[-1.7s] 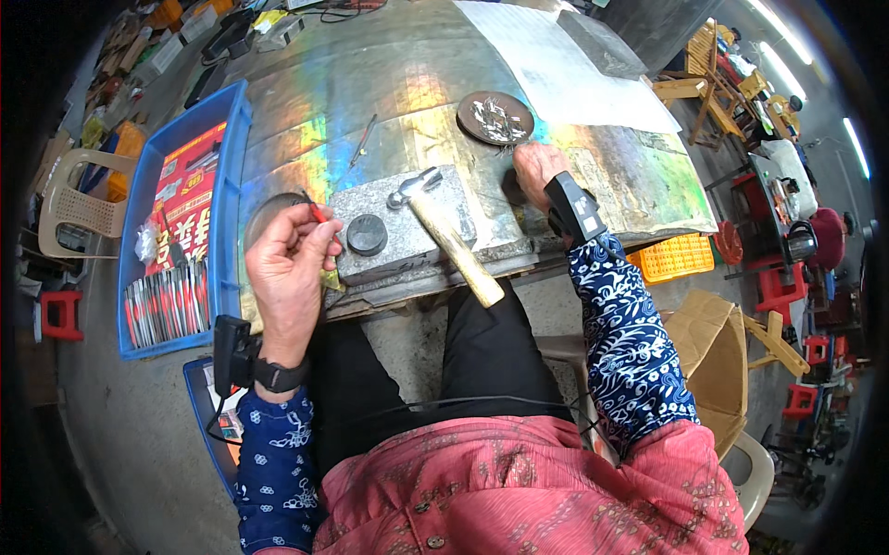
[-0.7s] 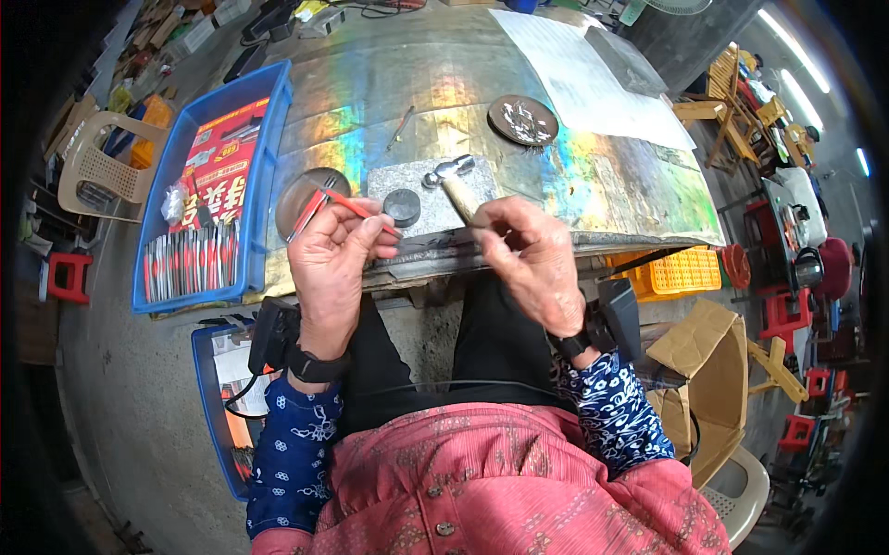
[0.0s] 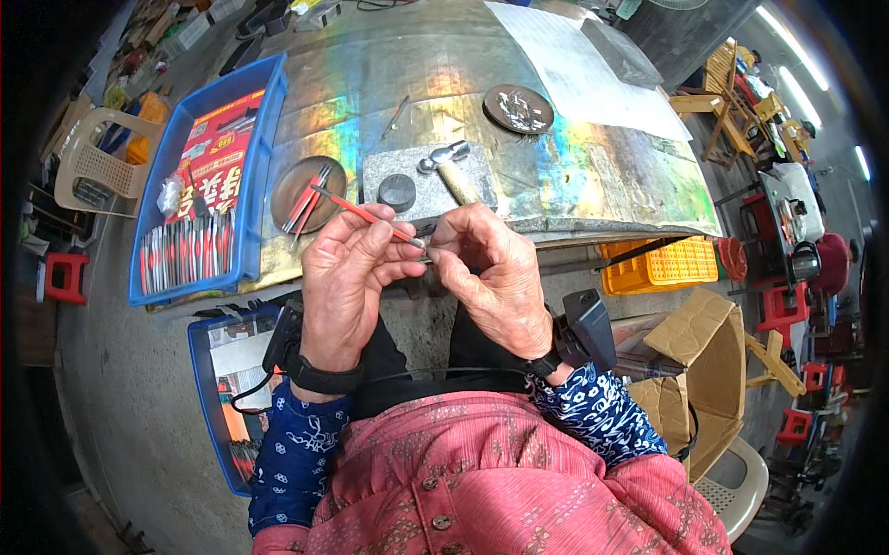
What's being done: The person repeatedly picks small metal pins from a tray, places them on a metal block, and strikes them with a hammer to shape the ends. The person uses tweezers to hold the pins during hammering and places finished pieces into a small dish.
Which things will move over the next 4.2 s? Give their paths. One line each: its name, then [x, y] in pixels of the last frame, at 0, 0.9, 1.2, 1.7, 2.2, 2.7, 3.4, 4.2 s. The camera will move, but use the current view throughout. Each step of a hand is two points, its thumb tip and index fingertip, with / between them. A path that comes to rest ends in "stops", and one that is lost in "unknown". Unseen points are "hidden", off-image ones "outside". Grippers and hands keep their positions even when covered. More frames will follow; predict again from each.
ball-peen hammer with wooden handle: [461, 193] [461, 193] [461, 193] [466, 195] [465, 193] [506, 135] [439, 134] [473, 124]
slim red-handled metal tool: [369, 216] [363, 224] [353, 199] [356, 162] [360, 163] [393, 175] [401, 173] [402, 170]
small metal pin: [425, 248] [420, 248] [413, 232] hidden hidden hidden hidden hidden
left hand: [378, 223]/[389, 210] [381, 233]/[390, 218] [364, 204]/[373, 193] [373, 173]/[375, 164] [378, 176]/[381, 167] [392, 182]/[394, 174] stops
right hand: [439, 254]/[439, 238] [431, 256]/[439, 249] [428, 235]/[439, 226] [479, 237]/[481, 203] [483, 246]/[483, 200] [533, 189]/[542, 153] [509, 189]/[499, 127] [530, 175]/[520, 142]

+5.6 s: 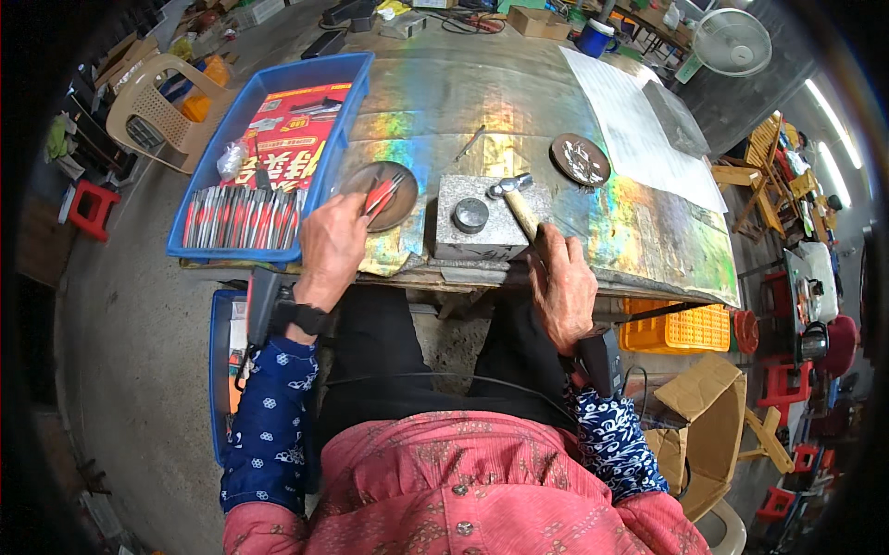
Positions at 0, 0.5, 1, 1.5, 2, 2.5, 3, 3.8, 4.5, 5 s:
slim red-handled metal tool: hidden hidden hidden hidden [220, 195] [313, 180] [417, 190] [432, 203] [438, 223] [435, 227]
small metal pin: hidden hidden hidden hidden hidden hidden hidden [566, 222] [482, 265] [482, 264]
left hand: [364, 213]/[363, 194] [361, 213]/[363, 209] [231, 207]/[228, 201] [220, 223]/[216, 223] [224, 200]/[218, 196] [321, 187]/[328, 175] [426, 200]/[431, 191] [445, 218]/[441, 208] [448, 233]/[456, 224] [449, 237]/[456, 225]
right hand: [533, 262]/[545, 224] [539, 271]/[548, 225] [545, 256]/[556, 223] [551, 252]/[562, 225] [580, 219]/[584, 211] [555, 199]/[558, 196] [554, 194]/[555, 193] [573, 224]/[572, 214] [494, 273]/[494, 255] [491, 271]/[496, 255]

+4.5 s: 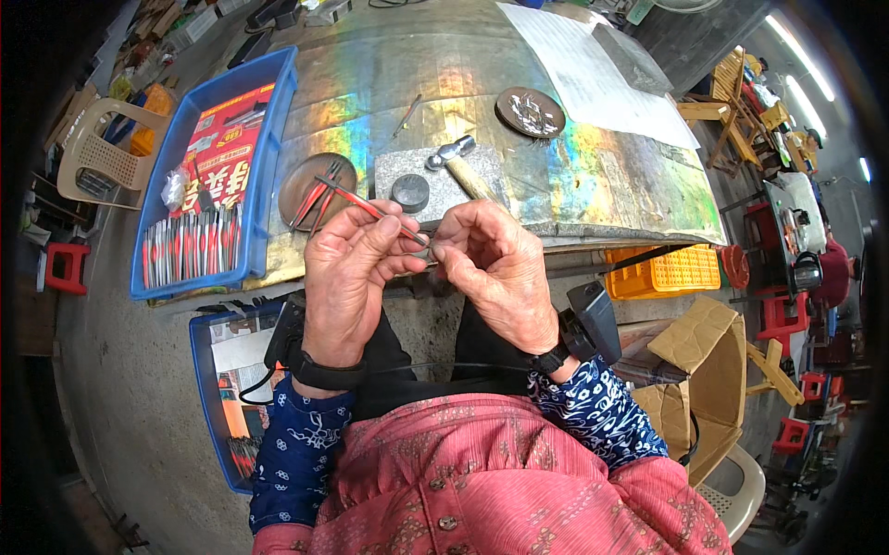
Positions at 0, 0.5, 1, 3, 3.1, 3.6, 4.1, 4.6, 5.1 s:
ball-peen hammer with wooden handle: [474, 189] [474, 189] [474, 189] [480, 146] [478, 144] [485, 138] [491, 139] [495, 175] [471, 189]
slim red-handled metal tool: [374, 211] [371, 215] [365, 215] [413, 172] [412, 174] [413, 172] [414, 174] [314, 175] [320, 195]
left hand: [385, 219]/[394, 207] [388, 223]/[394, 209] [387, 223]/[391, 213] [412, 182]/[408, 170] [412, 182]/[408, 171] [411, 182]/[408, 169] [413, 181]/[410, 170] [323, 193]/[318, 173] [304, 216]/[306, 210]
right hand: [444, 252]/[440, 233] [441, 251]/[443, 233] [432, 250]/[437, 245] [539, 210]/[541, 155] [540, 210]/[540, 155] [536, 193]/[534, 148] [542, 192]/[540, 153] [530, 209]/[530, 178] [503, 236]/[499, 190]

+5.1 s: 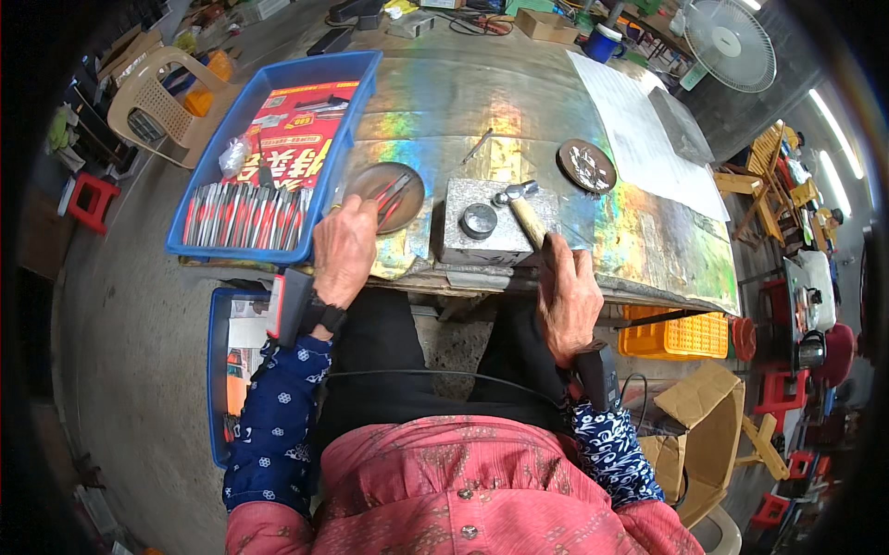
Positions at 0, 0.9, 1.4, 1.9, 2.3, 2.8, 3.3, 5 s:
slim red-handled metal tool: hidden hidden hidden [233, 186] [307, 173] [403, 192] [446, 217] [440, 237]
small metal pin: hidden hidden hidden hidden hidden hidden [539, 244] [490, 274]
left hand: [365, 217]/[367, 212] [235, 214]/[230, 204] [223, 220]/[218, 219] [235, 198]/[231, 191] [309, 190]/[317, 174] [410, 208]/[416, 197] [457, 227]/[462, 221] [456, 251]/[462, 240]
right hand: [547, 276]/[554, 233] [547, 268]/[557, 232] [562, 249]/[570, 234] [573, 214]/[574, 203] [559, 202]/[563, 203] [578, 209]/[582, 203] [550, 250]/[549, 244] [492, 284]/[503, 277]

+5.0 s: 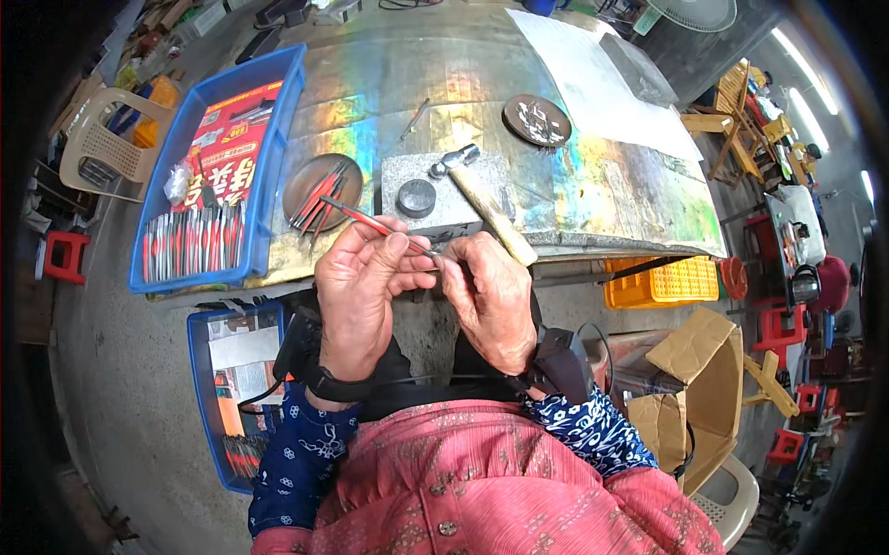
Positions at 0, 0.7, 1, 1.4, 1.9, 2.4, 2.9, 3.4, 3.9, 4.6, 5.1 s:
ball-peen hammer with wooden handle: [482, 205] [479, 198] [479, 199] [479, 197] [481, 197] [518, 158] [487, 144] [688, 45] [510, 170] [484, 198] [480, 199]
slim red-handled metal tool: [375, 225] [377, 163] [384, 165] [390, 167] [416, 182] [422, 183] [426, 182] [425, 181] [411, 175] [328, 196] [336, 190]
left hand: [394, 237]/[400, 223] [396, 178]/[395, 167] [402, 180]/[401, 171] [404, 180]/[403, 172] [414, 189]/[411, 176] [416, 189]/[414, 174] [417, 189]/[415, 174] [418, 187]/[416, 173] [403, 187]/[405, 175] [306, 215]/[307, 214] [313, 214]/[314, 207]
right hand: [440, 264]/[449, 255] [497, 240]/[502, 205] [498, 246]/[504, 205] [498, 247]/[503, 205] [507, 243]/[508, 200] [554, 233]/[566, 182] [538, 218]/[536, 150] [619, 189]/[619, 107] [541, 224]/[548, 182] [515, 250]/[511, 201] [505, 250]/[510, 198]

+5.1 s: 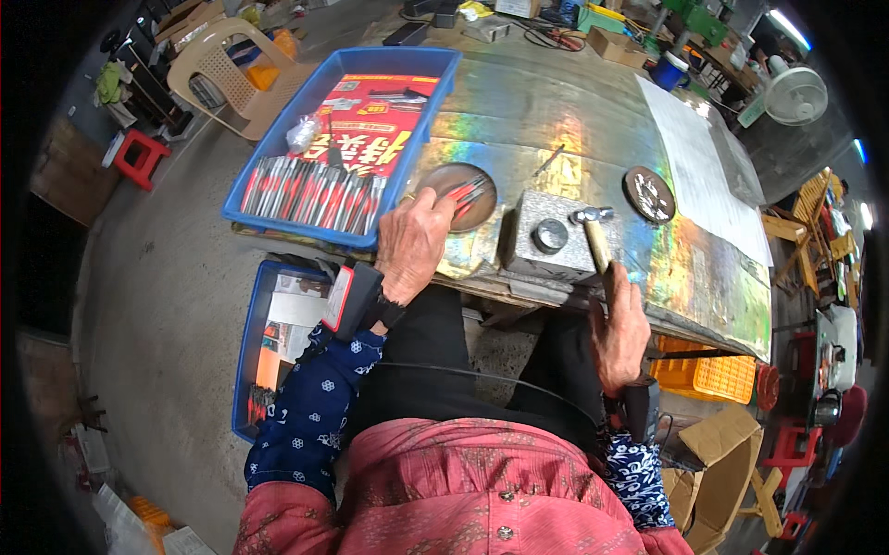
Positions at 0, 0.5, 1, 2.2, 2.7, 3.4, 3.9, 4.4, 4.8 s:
slim red-handled metal tool: hidden hidden hidden [491, 192] [508, 207] [505, 205] [536, 229] stops
small metal pin: hidden hidden hidden hidden hidden [656, 244] [581, 269] [567, 276] [565, 275]
left hand: [443, 214]/[446, 207] [334, 196]/[324, 192] [324, 197]/[314, 194] [498, 197]/[500, 190] [513, 217]/[515, 207] [517, 223]/[518, 215] [546, 242]/[551, 231] stops
right hand: [599, 303]/[619, 259] [603, 301]/[618, 260] [620, 282]/[630, 267] [649, 233]/[654, 240] [659, 250]/[661, 253] [661, 246]/[657, 250] [596, 273]/[592, 270] [575, 281]/[576, 284] [570, 286]/[576, 286]

